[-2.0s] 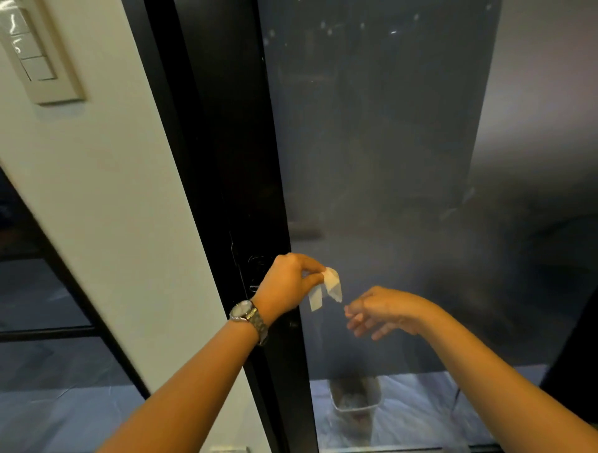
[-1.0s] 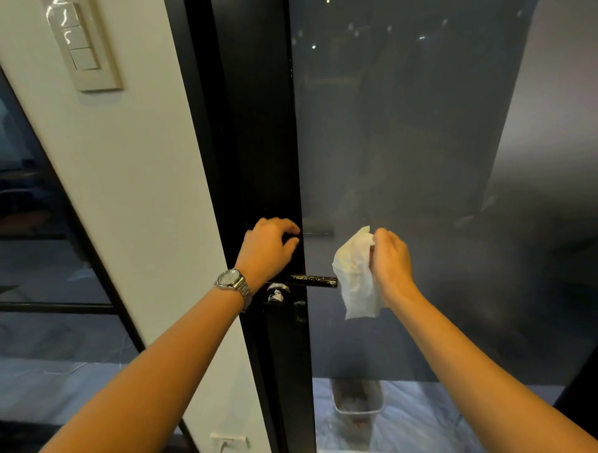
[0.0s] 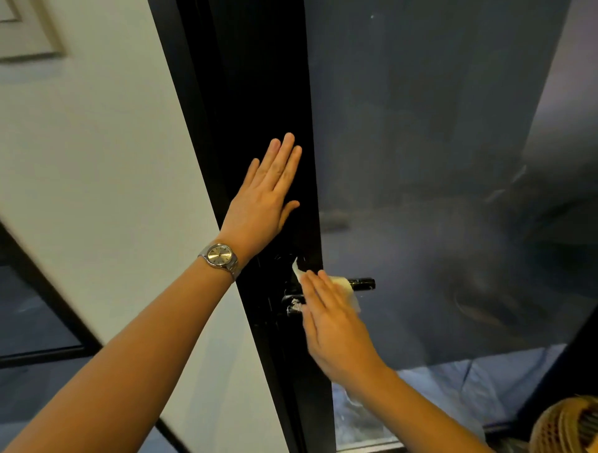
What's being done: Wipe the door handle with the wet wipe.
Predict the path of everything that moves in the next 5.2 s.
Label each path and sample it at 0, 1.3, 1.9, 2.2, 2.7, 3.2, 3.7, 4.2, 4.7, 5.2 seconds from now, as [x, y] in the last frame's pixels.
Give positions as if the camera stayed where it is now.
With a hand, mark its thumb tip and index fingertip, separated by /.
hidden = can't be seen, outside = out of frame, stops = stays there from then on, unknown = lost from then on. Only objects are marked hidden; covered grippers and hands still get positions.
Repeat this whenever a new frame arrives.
white wet wipe: [340, 289] [356, 285] [358, 286] [362, 286] [355, 282] [329, 278] [314, 266] [344, 283] [323, 277] [326, 281]
left hand: [295, 197]/[293, 147] [277, 189]/[291, 142] [280, 189]/[293, 143] [279, 190]/[293, 143] [280, 189]/[294, 143] [276, 187]/[294, 143] [279, 188]/[295, 142] [286, 187]/[295, 143] stops
right hand: [303, 301]/[304, 274] [306, 251]/[298, 244] [313, 259]/[308, 251] [316, 253]/[317, 252] [297, 249]/[301, 251] [258, 293]/[270, 287] [254, 296]/[264, 285] [279, 268]/[279, 265] [259, 295]/[269, 275] [266, 293]/[271, 269]

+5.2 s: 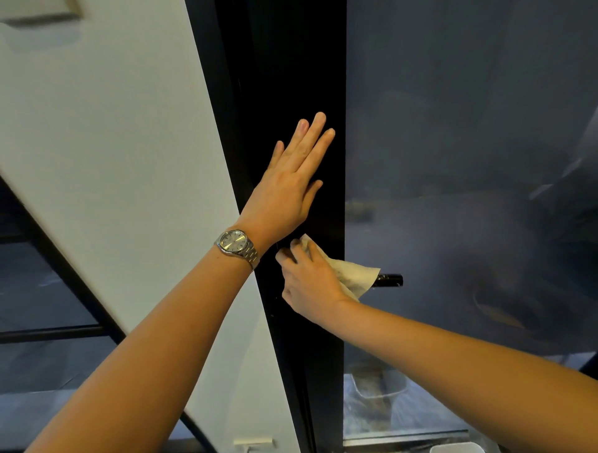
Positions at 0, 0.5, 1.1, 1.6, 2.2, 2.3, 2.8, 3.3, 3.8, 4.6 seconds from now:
white wet wipe: [349, 275] [380, 279] [356, 278] [420, 286] [335, 304] [314, 310] [326, 269] [317, 285] [317, 286] [311, 248]
left hand: [317, 174]/[328, 125] [319, 179]/[326, 126] [321, 184]/[328, 125] [324, 186]/[328, 127] stops
right hand: [285, 283]/[291, 259] [300, 277]/[325, 251] [289, 265]/[284, 237] [344, 274]/[362, 287] [350, 297]/[337, 279] [331, 297]/[316, 282] [325, 280]/[320, 265] [314, 280]/[312, 264] [314, 279]/[313, 270] [317, 258]/[310, 254]

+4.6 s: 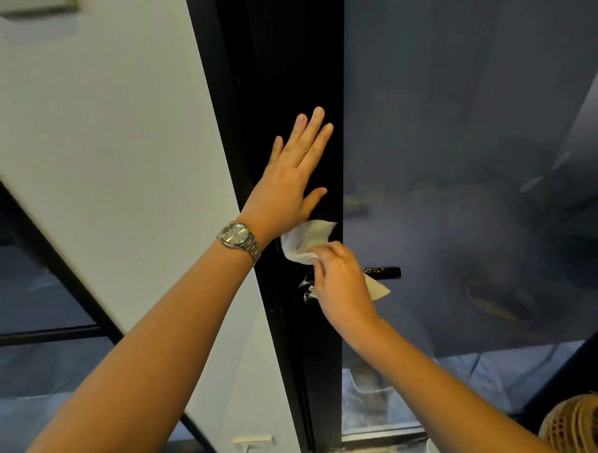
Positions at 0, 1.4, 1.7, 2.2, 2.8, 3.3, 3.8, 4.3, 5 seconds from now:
white wet wipe: [310, 243] [334, 291] [357, 259] [289, 252] [312, 237] [311, 230] [295, 232] [291, 242] [300, 281]
left hand: [324, 184]/[326, 122] [321, 181]/[326, 121] [321, 195]/[328, 176] [269, 225]/[275, 222] [321, 245]/[320, 247] [312, 236]/[315, 241] [303, 247]/[307, 229] [292, 248]/[293, 232] [299, 292]/[304, 279]
right hand: [317, 252]/[309, 249] [325, 256]/[341, 280] [352, 237]/[366, 259] [330, 263]/[336, 266] [341, 277]/[361, 277] [344, 278]/[359, 278] stops

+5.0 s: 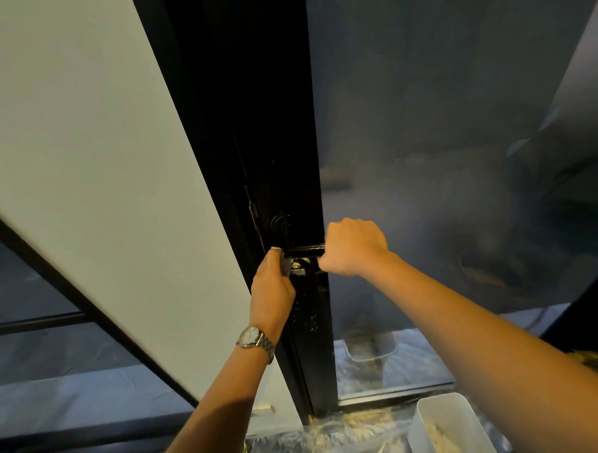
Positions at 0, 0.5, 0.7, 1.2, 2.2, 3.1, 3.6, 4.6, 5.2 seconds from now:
white wet wipe: [282, 259] [280, 255] [277, 256] [275, 250] [274, 257] [271, 262] [277, 263] [273, 257] [299, 265]
left hand: [281, 269]/[286, 256] [312, 272]/[314, 255] [317, 280]/[312, 252] [310, 277]/[310, 244] [316, 287]/[295, 250] [306, 272]/[304, 257] [315, 276]/[312, 256] [309, 274]/[310, 267] [309, 297]/[317, 277]

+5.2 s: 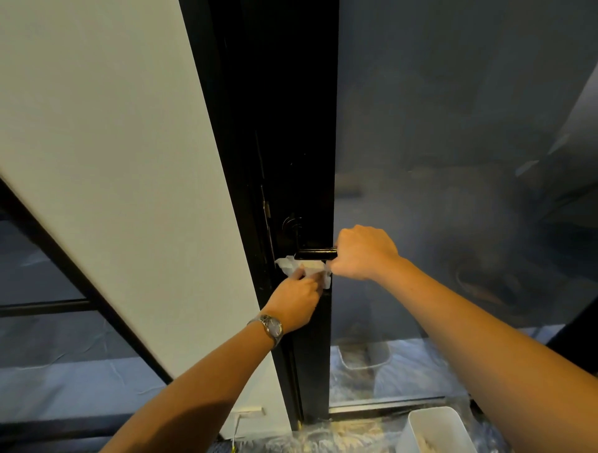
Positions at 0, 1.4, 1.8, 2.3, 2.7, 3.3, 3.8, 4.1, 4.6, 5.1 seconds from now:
white wet wipe: [305, 267] [283, 268] [286, 267] [286, 266] [300, 281] [329, 282] [322, 296] [323, 289] [319, 281] [315, 274]
left hand: [313, 300]/[322, 281] [323, 278]/[323, 256] [317, 281]/[316, 270] [312, 279]/[312, 269] [310, 274]/[302, 259] [303, 270]/[303, 265] [295, 268]/[304, 277] [295, 277]/[296, 270] [315, 271]/[321, 265] [323, 310]/[321, 295]
right hand: [335, 259]/[352, 258] [331, 257]/[348, 261] [330, 257]/[350, 259] [334, 257]/[349, 258] [333, 256]/[348, 259] [332, 255]/[349, 259] [332, 254]/[349, 259] [328, 252]/[349, 259] [328, 259]/[350, 260] [330, 231]/[357, 257]

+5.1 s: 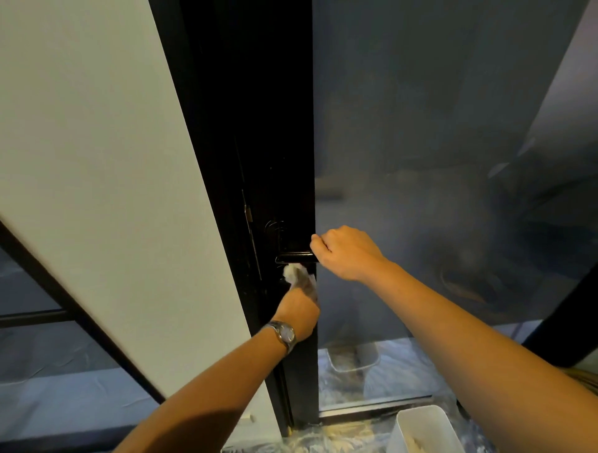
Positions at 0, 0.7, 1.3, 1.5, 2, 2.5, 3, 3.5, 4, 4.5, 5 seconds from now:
white wet wipe: [300, 277] [310, 272] [290, 267] [289, 271] [287, 266] [286, 272] [283, 290] [303, 297] [275, 283] [293, 267] [292, 269]
left hand: [308, 312]/[306, 297] [305, 318]/[310, 298] [271, 274]/[271, 267] [271, 275]/[273, 266] [273, 267]/[274, 264] [277, 280]/[279, 277] [276, 289]/[278, 282] [282, 290]/[283, 288] [271, 282]/[271, 270] [291, 260]/[284, 251] [301, 274]/[285, 258]

